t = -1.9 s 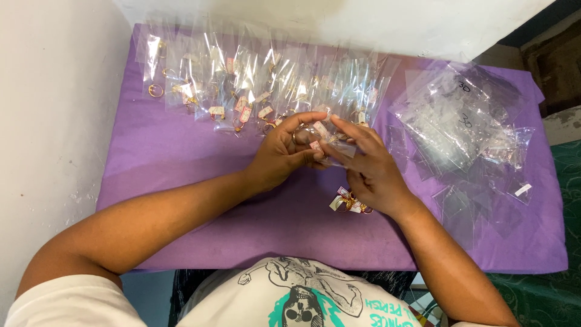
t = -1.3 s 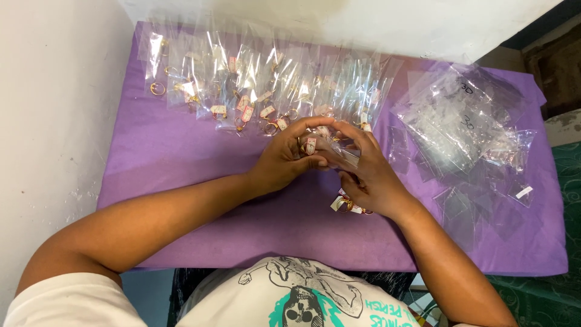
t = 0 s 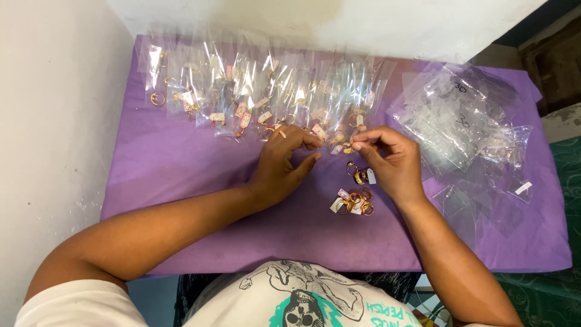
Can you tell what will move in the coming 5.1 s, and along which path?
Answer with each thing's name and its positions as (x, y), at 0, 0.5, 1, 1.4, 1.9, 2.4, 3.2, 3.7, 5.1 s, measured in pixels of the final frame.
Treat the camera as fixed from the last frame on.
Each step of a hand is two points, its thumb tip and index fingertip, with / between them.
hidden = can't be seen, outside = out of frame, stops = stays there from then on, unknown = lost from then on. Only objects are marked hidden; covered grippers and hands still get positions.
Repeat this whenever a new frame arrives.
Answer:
small clear plastic bag: (337, 145) (333, 159) (334, 163) (328, 167) (306, 143) hidden hidden hidden hidden
gold ring with price tag: (346, 150) (328, 168) (321, 175) (330, 175) (313, 148) hidden hidden hidden hidden
small clear plastic bag: hidden hidden hidden hidden hidden hidden (456, 207) (465, 212) (334, 156)
left hand: (321, 153)/(319, 148) (321, 160)/(321, 158) (320, 160)/(322, 163) (318, 161)/(316, 161) (297, 146)/(294, 136) (301, 155)/(321, 144) (301, 152)/(318, 145) (301, 152)/(319, 147) (319, 159)/(314, 157)
right hand: (352, 144)/(353, 139) (363, 153)/(372, 115) (357, 155)/(351, 147) (372, 138)/(363, 131) (374, 136)/(367, 128) (492, 161)/(490, 154) (461, 236)/(463, 231) (482, 236)/(490, 227) (350, 160)/(353, 153)

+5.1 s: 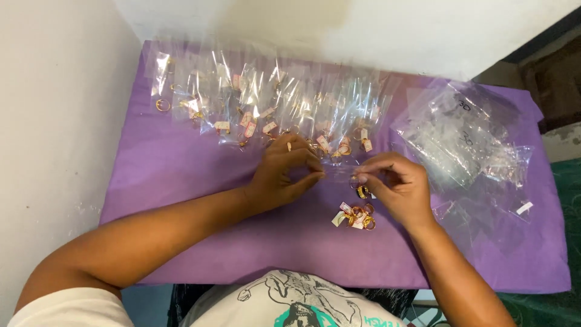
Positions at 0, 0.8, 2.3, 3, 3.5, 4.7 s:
small clear plastic bag: (340, 172) (342, 184) (343, 170) (344, 181) (343, 165) (313, 165)
left hand: (325, 175)/(319, 172) (334, 187)/(327, 183) (326, 173)/(317, 173) (332, 182)/(319, 180) (331, 174)/(325, 174) (302, 182)/(323, 183)
right hand: (355, 176)/(358, 169) (340, 194)/(342, 171) (362, 186)/(364, 182) (369, 191)/(366, 174) (380, 173)/(375, 162) (320, 164)/(314, 156)

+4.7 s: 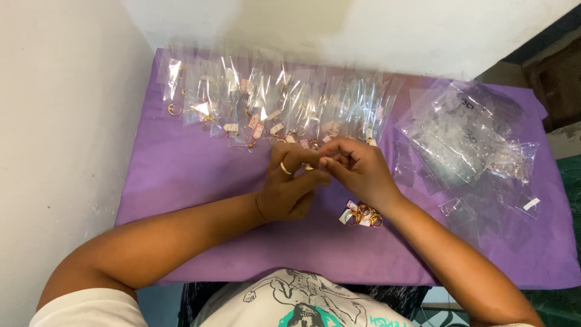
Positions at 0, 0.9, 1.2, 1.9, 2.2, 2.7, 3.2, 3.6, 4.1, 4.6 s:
small clear plastic bag: hidden (466, 238) (466, 238) (428, 212) (352, 186) (338, 177) (338, 190) (338, 189) (340, 181) (341, 175)
left hand: (310, 179)/(331, 180) (310, 169)/(318, 159) (309, 167)/(318, 162) (332, 183)/(334, 171) (345, 201)/(344, 178) (329, 173)/(327, 172) (338, 179)/(331, 178) (338, 177)/(335, 179) (332, 170)/(329, 172) (327, 164)/(329, 165)
right hand: (327, 163)/(321, 154) (530, 237)/(530, 225) (450, 270)/(467, 236) (461, 226)/(454, 216) (381, 187)/(375, 182) (357, 190)/(344, 165) (351, 181)/(353, 183) (349, 182)/(353, 183) (365, 169)/(367, 175) (370, 177)/(366, 172)

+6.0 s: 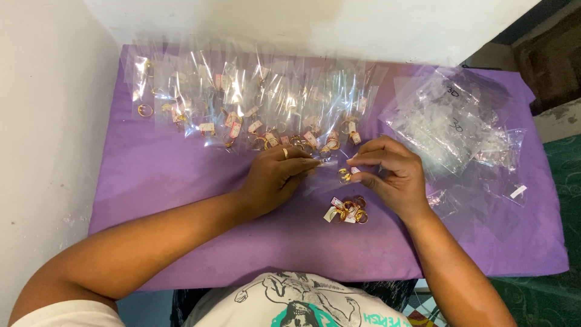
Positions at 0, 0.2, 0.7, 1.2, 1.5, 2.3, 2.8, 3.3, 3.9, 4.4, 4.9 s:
small clear plastic bag: (323, 176) (323, 175) (331, 185) (325, 165) (320, 171) (331, 175) (328, 167) (330, 171) (327, 174) (326, 177) (249, 127)
gold ring with dark stone: (344, 174) (343, 172) (342, 189) (333, 160) (306, 180) (326, 183) (317, 170) (313, 175) (309, 180) (279, 157) (248, 135)
left hand: (309, 168)/(315, 166) (309, 166)/(315, 163) (317, 176)/(310, 175) (307, 159)/(305, 161) (308, 158)/(315, 165) (321, 189)/(327, 165) (313, 173)/(311, 170) (317, 176)/(317, 167) (319, 191)/(322, 164) (316, 180)/(308, 179) (241, 127)/(242, 123)
right hand: (347, 175)/(351, 158) (355, 171)/(352, 158) (363, 165)/(355, 149) (364, 165)/(353, 149) (364, 164)/(350, 151) (346, 178)/(348, 176) (353, 168)/(359, 150) (348, 178)/(349, 170) (354, 171)/(347, 173) (359, 164)/(363, 143) (377, 151)/(376, 138)

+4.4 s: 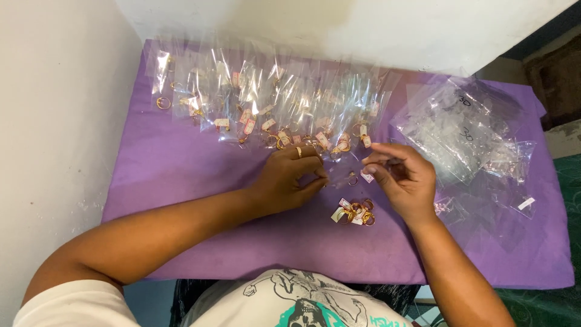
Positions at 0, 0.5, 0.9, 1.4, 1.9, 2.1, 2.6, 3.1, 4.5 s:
small clear plastic bag: (337, 177) (265, 124) (248, 133) (247, 136) stops
gold ring with dark stone: (292, 155) (264, 132) (246, 141) (245, 144) stops
small clear plastic bag: hidden hidden (449, 221) (449, 221) (435, 232) (426, 240) (468, 228) (413, 198) (368, 208)
left hand: (327, 179)/(319, 178) (256, 123)/(258, 120) (240, 136)/(237, 126) (275, 145)/(266, 100) (335, 176)/(345, 133) (333, 175)/(346, 140) (333, 179)/(349, 164) (348, 185)/(347, 185) (354, 206)/(341, 202)
right hand: (370, 166)/(375, 145) (389, 154)/(389, 141) (508, 164)/(516, 153) (469, 242)/(474, 234) (422, 277)/(432, 255) (421, 272)/(425, 262) (515, 238)/(510, 241) (454, 217)/(451, 212) (379, 200)/(383, 190)

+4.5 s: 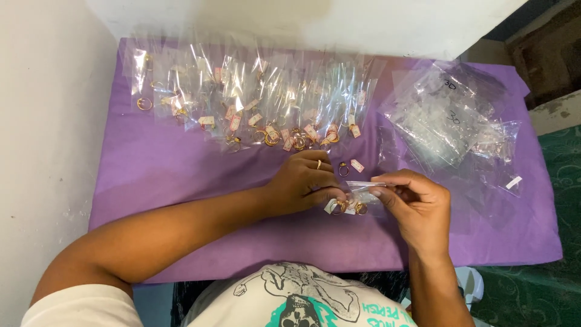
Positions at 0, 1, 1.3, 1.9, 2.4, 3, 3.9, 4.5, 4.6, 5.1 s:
small clear plastic bag: (360, 196) (349, 186) (351, 178) (347, 177) (345, 164) (340, 162) (342, 160) (346, 154) (346, 156) (341, 158)
left hand: (346, 196)/(334, 193) (339, 180)/(332, 182) (337, 175)/(333, 177) (344, 183)/(341, 173) (341, 173)/(333, 156) (333, 158)/(330, 157) (336, 160)/(332, 147) (332, 160)/(338, 154) stops
right hand: (371, 188)/(374, 178) (422, 187)/(426, 174) (389, 180)/(390, 171) (365, 177)/(353, 173) (360, 165)/(339, 156) (347, 180)/(328, 163) (360, 164)/(336, 154) (353, 165)/(335, 155) (352, 165)/(335, 155) (352, 171)/(344, 165)

